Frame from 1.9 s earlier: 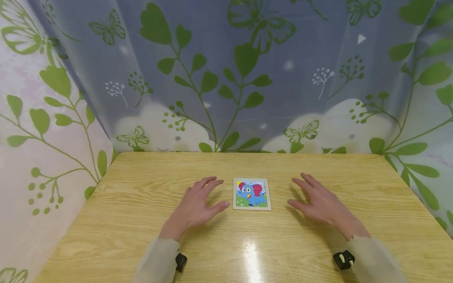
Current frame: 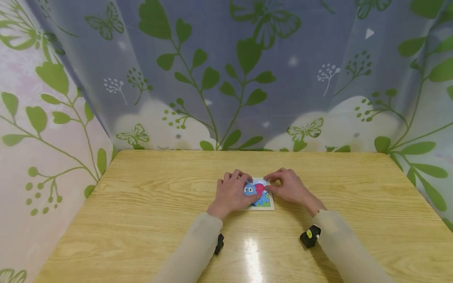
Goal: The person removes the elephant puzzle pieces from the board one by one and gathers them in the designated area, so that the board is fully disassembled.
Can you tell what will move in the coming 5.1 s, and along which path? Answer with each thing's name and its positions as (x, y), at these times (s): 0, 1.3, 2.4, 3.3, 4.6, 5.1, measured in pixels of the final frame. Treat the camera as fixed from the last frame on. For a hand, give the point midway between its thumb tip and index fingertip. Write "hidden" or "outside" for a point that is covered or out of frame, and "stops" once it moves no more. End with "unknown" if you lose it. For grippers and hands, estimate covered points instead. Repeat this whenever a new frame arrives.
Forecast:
white and red puzzle piece: (262, 185) (262, 184) (275, 179) (299, 175) stops
right hand: (264, 181) (264, 180) (276, 175) (299, 171) stops

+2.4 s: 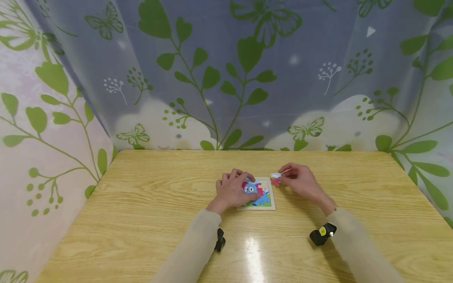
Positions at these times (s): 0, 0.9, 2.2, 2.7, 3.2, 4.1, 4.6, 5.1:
white and red puzzle piece: (276, 178) (300, 174) stops
right hand: (277, 175) (300, 171) (300, 171) (300, 169) (286, 174) (272, 187) (266, 189) (266, 190)

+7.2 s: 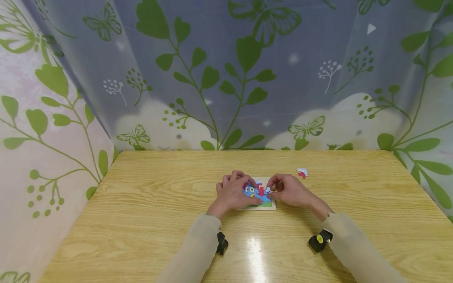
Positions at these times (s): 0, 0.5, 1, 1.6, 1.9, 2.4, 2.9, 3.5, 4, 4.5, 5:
red, blue and white puzzle piece: (265, 191) (264, 191) (264, 190) (269, 189) (272, 189) (283, 189) (297, 185) (314, 180) (317, 174) stops
right hand: (267, 189) (267, 187) (267, 187) (271, 185) (274, 185) (284, 185) (298, 181) (314, 176) (317, 171) stops

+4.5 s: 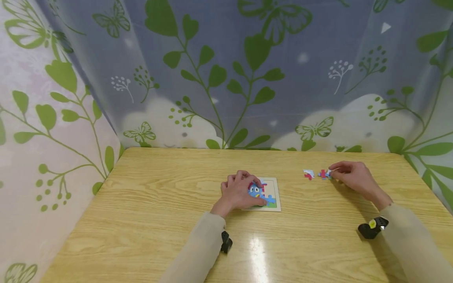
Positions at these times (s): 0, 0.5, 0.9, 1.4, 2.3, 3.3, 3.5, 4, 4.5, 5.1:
right hand: (324, 169) (324, 170) (319, 173) (308, 180) (287, 193) (271, 197) stops

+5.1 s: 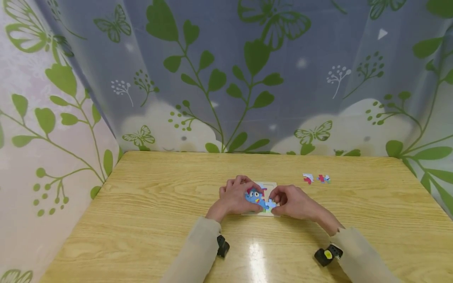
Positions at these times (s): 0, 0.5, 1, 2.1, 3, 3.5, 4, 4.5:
blue and green puzzle piece: (271, 205) (270, 205) (274, 204) (305, 196) (330, 187) (336, 184) (341, 179) (342, 180)
right hand: (269, 203) (270, 201) (273, 198) (303, 190) (328, 181) (333, 177) (337, 173) (337, 173)

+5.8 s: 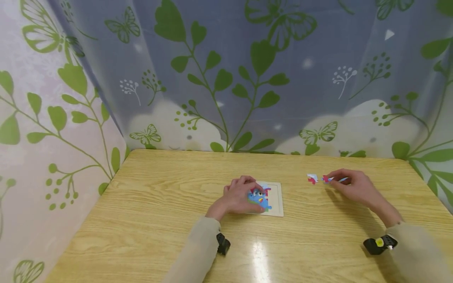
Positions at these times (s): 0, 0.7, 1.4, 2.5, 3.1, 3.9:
right hand: (323, 178) (303, 182) (281, 185) (268, 187) stops

